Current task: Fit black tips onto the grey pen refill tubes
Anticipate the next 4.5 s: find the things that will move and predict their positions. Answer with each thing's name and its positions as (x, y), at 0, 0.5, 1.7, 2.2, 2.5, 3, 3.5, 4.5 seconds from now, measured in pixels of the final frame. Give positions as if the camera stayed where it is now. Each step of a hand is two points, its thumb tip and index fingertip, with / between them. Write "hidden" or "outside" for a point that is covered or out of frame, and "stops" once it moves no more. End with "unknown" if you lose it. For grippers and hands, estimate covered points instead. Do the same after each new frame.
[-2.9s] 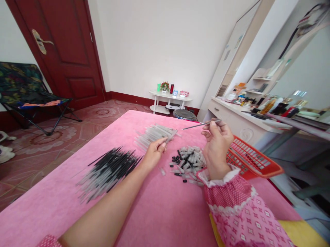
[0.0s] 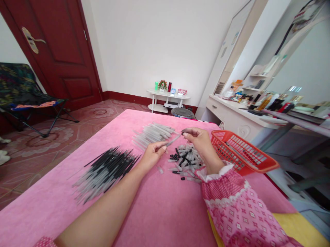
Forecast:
translucent grey pen barrel: (169, 143) (170, 145) (172, 143) (173, 144) (172, 144) (171, 143) (171, 139) (186, 132)
small black pen tip: (183, 133) (183, 136) (183, 138) (185, 139) (183, 139) (182, 138) (175, 129) hidden
right hand: (183, 134)/(182, 131) (183, 138)/(181, 135) (181, 135)/(184, 142) (182, 133)/(186, 142) (181, 134)/(187, 141) (179, 135)/(184, 140) (175, 136)/(177, 138) (189, 125)/(188, 127)

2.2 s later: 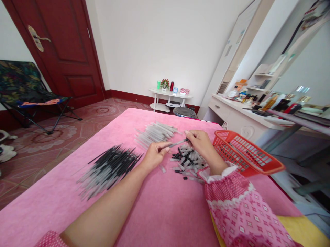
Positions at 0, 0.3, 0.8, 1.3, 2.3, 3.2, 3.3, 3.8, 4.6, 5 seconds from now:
translucent grey pen barrel: (175, 144) (174, 144) (173, 143) (173, 138) (188, 132) (239, 147) hidden hidden hidden hidden
small black pen tip: (187, 139) (185, 138) (184, 138) (177, 129) hidden hidden hidden hidden hidden hidden
left hand: (170, 148)/(174, 144) (170, 148)/(174, 145) (168, 147)/(173, 143) (174, 147)/(176, 142) (173, 147)/(177, 148) (178, 155)/(177, 160) (177, 155)/(177, 160) (175, 151)/(176, 156) (141, 128)/(146, 132) (151, 129)/(152, 134)
right hand: (184, 133)/(188, 141) (183, 134)/(189, 141) (181, 135)/(186, 140) (177, 136)/(179, 138) (192, 125)/(191, 127) (234, 147)/(238, 151) (233, 151)/(236, 153) (205, 132)/(207, 133) (151, 151)/(152, 150) (155, 142)/(155, 143)

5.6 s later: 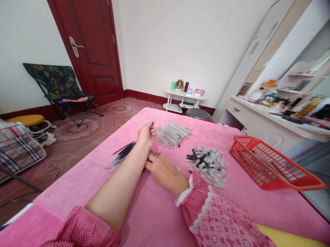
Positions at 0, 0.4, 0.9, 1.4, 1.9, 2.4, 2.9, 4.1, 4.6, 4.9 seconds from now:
translucent grey pen barrel: (152, 128) (150, 127) (163, 133) (169, 136) (168, 137) (168, 137) (171, 137) (173, 139) stops
black ink refill: hidden hidden (198, 126) (188, 130) (186, 130) (186, 131) (180, 134) hidden hidden hidden
left hand: (153, 120)/(154, 122) (148, 120)/(151, 121) (166, 131)/(166, 131) (171, 133)/(172, 133) (170, 133)/(171, 134) (170, 134)/(171, 134) (171, 133)/(173, 134) (172, 133)/(173, 135) (175, 134)/(176, 136) (177, 135)/(177, 136)
right hand: (151, 165)/(142, 165) (156, 163)/(149, 164) (202, 125)/(201, 124) (194, 127)/(194, 127) (190, 129)/(189, 128) (192, 129)/(191, 128) (183, 135)/(182, 133) (186, 143)/(186, 143) (186, 140)/(184, 137) (185, 139)/(184, 137)

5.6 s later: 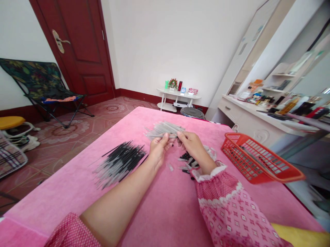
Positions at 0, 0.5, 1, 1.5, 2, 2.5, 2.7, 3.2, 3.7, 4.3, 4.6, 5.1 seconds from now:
translucent grey pen barrel: (169, 138) (169, 139) (168, 137) (156, 135) (164, 137) (183, 140) (183, 141) (179, 141) (179, 141) (180, 142) (182, 137) (238, 120)
small black pen tip: hidden hidden hidden hidden hidden (195, 133) (193, 133) (188, 135) (190, 139) (189, 140) hidden hidden
left hand: (169, 134)/(170, 135) (169, 134)/(170, 136) (169, 134)/(170, 135) (158, 129)/(163, 130) (168, 133)/(170, 135) (180, 144)/(182, 145) (181, 144)/(182, 146) (177, 140)/(178, 149) (176, 143)/(178, 144) (178, 144)/(180, 145) (177, 140)/(181, 146) (180, 145)/(181, 150)
right hand: (176, 134)/(178, 142) (177, 134)/(178, 144) (177, 134)/(178, 142) (167, 155)/(173, 159) (179, 155)/(175, 155) (196, 130)/(195, 134) (194, 131)/(193, 135) (189, 133)/(189, 138) (189, 132)/(189, 142) (187, 131)/(190, 141) (181, 133)/(183, 135) (248, 103)/(244, 107)

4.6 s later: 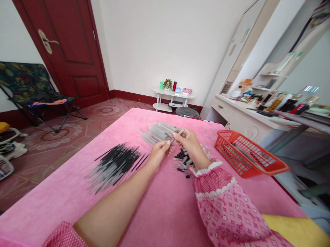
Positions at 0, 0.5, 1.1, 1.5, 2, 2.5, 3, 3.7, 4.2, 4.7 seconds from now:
translucent grey pen barrel: (175, 137) (227, 118) hidden hidden hidden hidden hidden hidden hidden hidden
bunch of black ink refills: hidden hidden hidden hidden (124, 162) (132, 167) (156, 166) (172, 171) stops
bunch of black ink refills: hidden hidden hidden hidden hidden hidden hidden (128, 160) (163, 170) hidden
left hand: (171, 140)/(175, 146) (173, 145)/(175, 149) (173, 145)/(176, 149) (169, 144)/(173, 146) (136, 166)/(127, 160) (134, 172)/(127, 166) (148, 173)/(151, 169) (146, 158)/(141, 161) (164, 166)/(162, 166) (141, 159)/(140, 158)
right hand: (173, 133)/(176, 135) (235, 102)/(232, 105) (193, 142)/(191, 141) (168, 167)/(165, 162) (168, 166)/(165, 164) (170, 165)/(167, 163) (178, 162)/(175, 160) stops

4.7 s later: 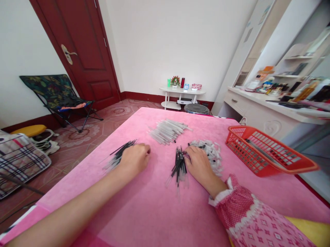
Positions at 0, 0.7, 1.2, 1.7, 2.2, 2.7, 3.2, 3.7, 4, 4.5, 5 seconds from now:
bunch of black ink refills: hidden (135, 153) (173, 167) stops
translucent grey pen barrel: hidden hidden hidden hidden hidden (164, 136) (165, 134) (152, 135) (153, 134) (156, 135) (156, 135)
black ink refill: hidden hidden hidden hidden hidden hidden hidden hidden (172, 139) (183, 127) (181, 128)
left hand: (150, 154)/(149, 153) (137, 157)/(135, 157) (178, 160)/(173, 164) (170, 161)/(174, 164) (158, 140)/(159, 139) (156, 139)/(158, 137) (165, 136)/(169, 135) (153, 131)/(155, 132) (154, 133)/(154, 132) (156, 135)/(155, 134) (156, 135)/(156, 134)
right hand: (187, 156)/(184, 154) (186, 157)/(184, 155) (188, 157)/(185, 154) (190, 158)/(185, 151) (187, 146)/(183, 142) (168, 143)/(171, 142) (177, 143)/(178, 145) (163, 162)/(162, 166) (175, 139)/(172, 135) (188, 127)/(190, 125) (189, 128)/(191, 125)

